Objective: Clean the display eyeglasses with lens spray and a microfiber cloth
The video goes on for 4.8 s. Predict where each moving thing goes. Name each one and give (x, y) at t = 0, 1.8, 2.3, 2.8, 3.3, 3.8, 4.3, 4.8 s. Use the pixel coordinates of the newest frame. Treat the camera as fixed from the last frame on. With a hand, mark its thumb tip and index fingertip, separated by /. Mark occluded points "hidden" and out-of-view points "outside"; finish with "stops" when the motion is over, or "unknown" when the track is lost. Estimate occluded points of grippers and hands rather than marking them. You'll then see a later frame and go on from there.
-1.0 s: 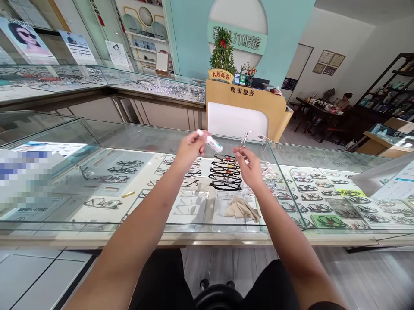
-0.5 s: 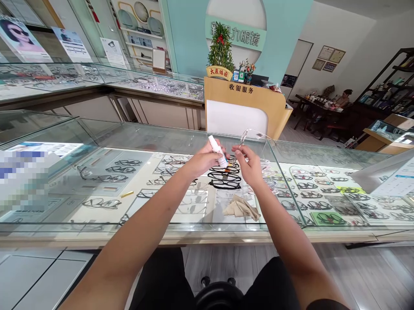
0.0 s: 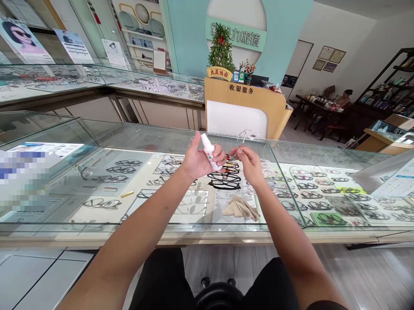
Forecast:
small white spray bottle: (210, 152) (189, 136) (140, 142) (155, 146) stops
thin wire-frame eyeglasses: (243, 140) (244, 141) (245, 141) (247, 141) (253, 140) (252, 140) (253, 138) (244, 141)
beige microfiber cloth: (241, 208) (241, 208) (241, 208) (241, 208) (249, 211) (241, 197) (213, 148) (219, 152)
left hand: (202, 129)/(211, 155) (195, 125)/(195, 138) (170, 128)/(170, 128) unknown
right hand: (238, 150)/(231, 156) (242, 147)/(233, 152) (243, 147)/(235, 151) (245, 146)/(236, 150) (252, 141)/(244, 145) (251, 142)/(243, 146) (250, 144)/(244, 151) (238, 150)/(233, 153)

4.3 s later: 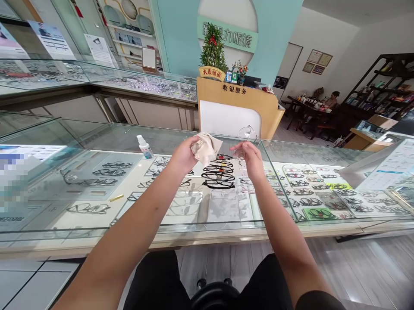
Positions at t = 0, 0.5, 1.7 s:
thin wire-frame eyeglasses: (246, 138) (236, 140) (227, 148)
beige microfiber cloth: (206, 148) (213, 152) (224, 178)
left hand: (202, 139)/(202, 138) (207, 142)/(211, 140) (224, 177)/(227, 171)
right hand: (243, 144)/(237, 150) (231, 149)/(226, 153) (229, 155)/(224, 160)

